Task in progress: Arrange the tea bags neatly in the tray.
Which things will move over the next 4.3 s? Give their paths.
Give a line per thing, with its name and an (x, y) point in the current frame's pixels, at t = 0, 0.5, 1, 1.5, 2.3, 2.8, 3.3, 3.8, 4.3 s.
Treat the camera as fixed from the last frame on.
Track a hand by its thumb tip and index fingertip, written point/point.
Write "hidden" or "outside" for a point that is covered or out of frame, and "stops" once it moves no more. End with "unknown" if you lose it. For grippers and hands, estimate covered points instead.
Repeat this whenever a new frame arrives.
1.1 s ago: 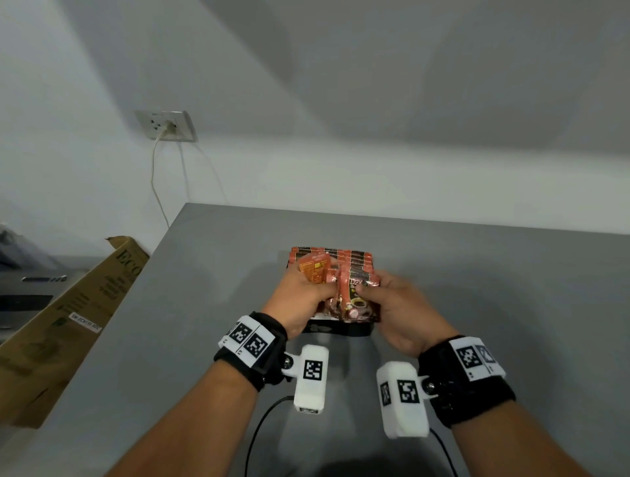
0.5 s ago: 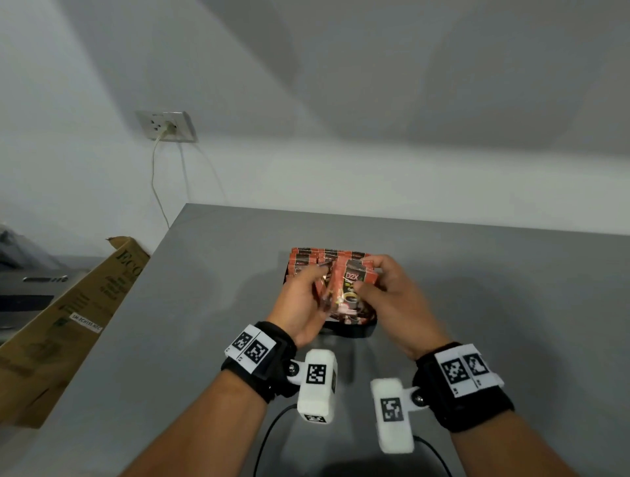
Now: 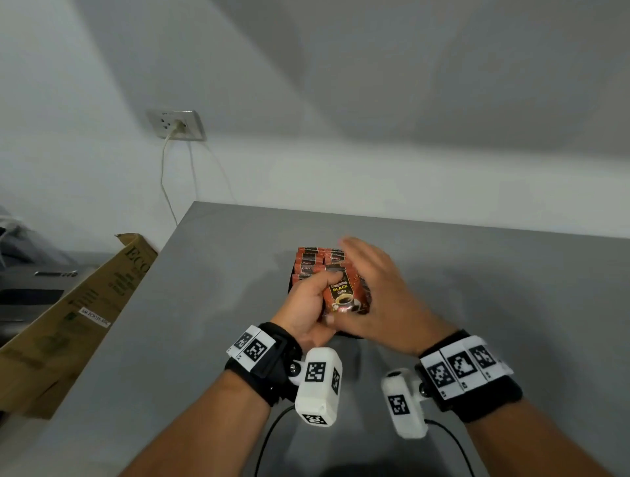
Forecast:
bunch of orange tea sachets: (344, 291) (340, 290) (330, 279) (278, 272) (298, 285) (265, 273) (277, 285) (282, 276) (296, 292)
orange tea sachet: hidden hidden hidden (339, 278) (334, 292) (334, 293) (334, 294) (334, 295) (331, 302)
left hand: (342, 275)/(357, 268) (350, 297)/(356, 267) (343, 281)/(332, 249) (295, 268)/(285, 256) (309, 299)/(305, 272) (277, 279)/(274, 260) (291, 295)/(279, 270) (293, 289)/(295, 268) (309, 298)/(299, 276)
right hand: (326, 314)/(339, 243) (335, 322)/(323, 262) (345, 268)/(350, 234) (356, 275)/(350, 276) (331, 283)/(329, 273) (322, 285)/(316, 286) (317, 293)/(310, 290) (347, 287)/(343, 285) (344, 295)/(337, 291)

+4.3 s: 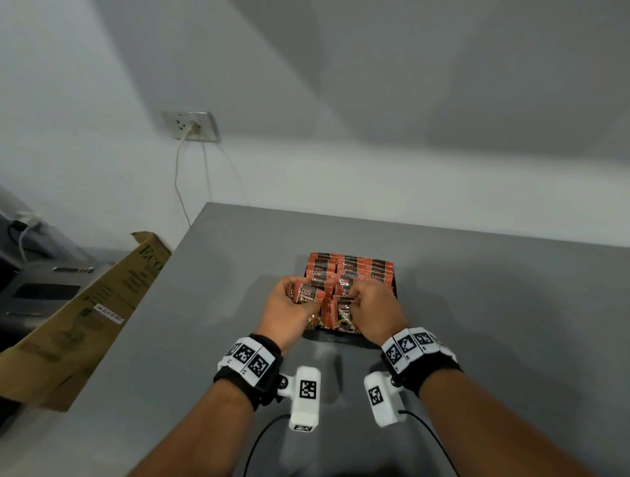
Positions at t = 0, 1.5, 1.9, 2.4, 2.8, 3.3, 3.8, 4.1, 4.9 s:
black tray of orange sachets: (349, 298) (349, 298) (349, 298) (349, 298) (349, 298) (349, 298) (349, 298) (348, 296) (364, 289)
bunch of orange tea sachets: (307, 299) (340, 298) stops
orange tea sachet: (344, 311) (361, 300) stops
left hand: (320, 306)/(311, 283) (323, 301)/(326, 302) (332, 299)/(333, 273) (339, 291)/(337, 266) (341, 286)/(333, 261) (338, 283)/(331, 255) (339, 282)/(332, 256) (309, 285)/(306, 266) (316, 288)/(324, 275)
right hand: (356, 303)/(349, 299) (385, 318)/(381, 312) (341, 314)/(346, 284) (348, 298)/(355, 271) (346, 295)/(360, 267) (346, 286)/(360, 260) (347, 285)/(365, 258) (388, 290)/(392, 279) (417, 299)/(405, 290)

